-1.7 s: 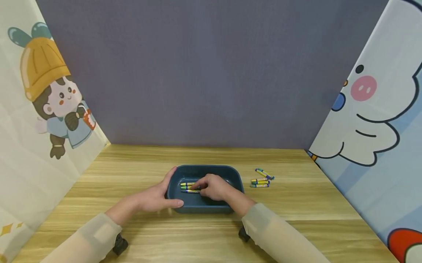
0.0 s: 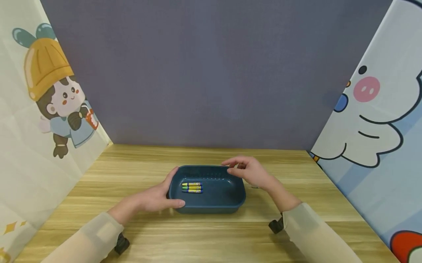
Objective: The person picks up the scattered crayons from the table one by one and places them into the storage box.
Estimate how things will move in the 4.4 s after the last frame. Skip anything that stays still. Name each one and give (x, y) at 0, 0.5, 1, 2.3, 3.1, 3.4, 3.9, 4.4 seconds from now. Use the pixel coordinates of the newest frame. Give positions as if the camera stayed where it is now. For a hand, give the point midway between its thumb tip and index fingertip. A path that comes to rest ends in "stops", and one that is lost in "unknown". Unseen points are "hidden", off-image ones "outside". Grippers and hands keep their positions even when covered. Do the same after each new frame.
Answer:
teal crayon with yellow wrapper: (267, 175) (267, 175) (267, 175) (273, 174) (258, 166) (247, 168) (233, 171) (221, 177)
right hand: (227, 169) (263, 168) (272, 173) (278, 175) (261, 167) (250, 170) (237, 174) (225, 180)

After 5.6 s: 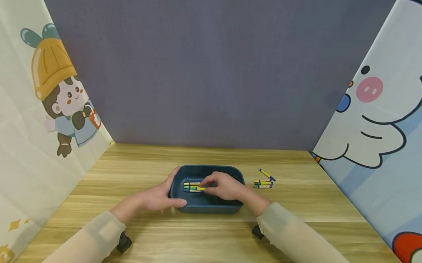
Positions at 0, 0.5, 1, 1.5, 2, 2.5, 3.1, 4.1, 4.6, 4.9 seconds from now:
teal crayon with yellow wrapper: (200, 189) (193, 194) stops
right hand: (203, 191) (195, 195) (195, 196) (195, 196) (195, 196) (194, 195) (203, 181) (264, 167) (268, 172) (268, 174)

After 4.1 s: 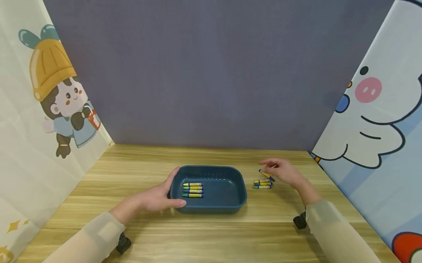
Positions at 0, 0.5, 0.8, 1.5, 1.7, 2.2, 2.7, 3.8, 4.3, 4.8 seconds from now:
black crayon with yellow wrapper: (266, 175) (266, 175) (267, 175) (268, 174) (268, 174) (269, 174) (271, 171) (241, 169) (231, 176) (221, 182)
right hand: (263, 168) (268, 173) (267, 175) (269, 175) (270, 175) (272, 176) (274, 173) (244, 171) (234, 178) (222, 184)

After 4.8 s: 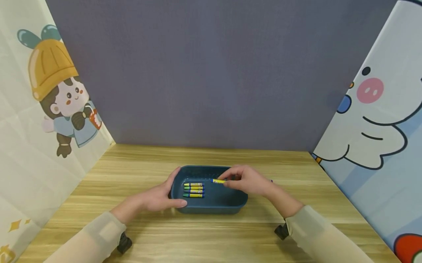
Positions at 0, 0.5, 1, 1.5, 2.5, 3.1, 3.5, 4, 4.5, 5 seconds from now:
black crayon with yellow wrapper: (222, 182) (209, 188) (201, 191) (195, 195) (194, 199) stops
right hand: (223, 184) (211, 190) (204, 192) (197, 197) (196, 201) (196, 201) (195, 200) (194, 193) (216, 178) (247, 169)

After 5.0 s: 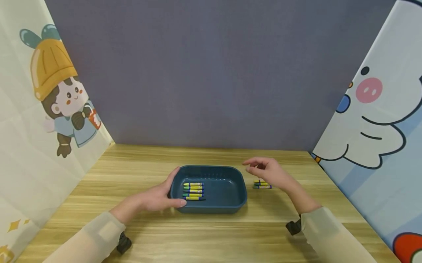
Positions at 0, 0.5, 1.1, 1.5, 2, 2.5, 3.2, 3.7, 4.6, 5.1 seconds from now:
yellow crayon with yellow wrapper: (264, 181) (264, 181) (264, 181) (263, 181) (263, 181) (264, 181) (263, 179) (260, 175) (243, 168) (230, 171)
right hand: (247, 168) (263, 174) (268, 180) (267, 182) (267, 183) (268, 183) (268, 182) (264, 176) (248, 170) (234, 173)

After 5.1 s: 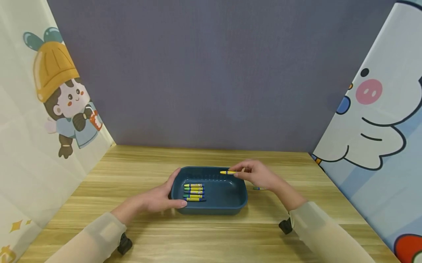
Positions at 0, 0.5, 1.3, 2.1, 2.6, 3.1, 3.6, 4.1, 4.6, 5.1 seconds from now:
yellow crayon with yellow wrapper: (230, 172) (216, 176) (213, 182) (211, 185) stops
right hand: (234, 175) (220, 178) (215, 183) (215, 188) (214, 187) (214, 187) (212, 186) (211, 184) (214, 172) (237, 165)

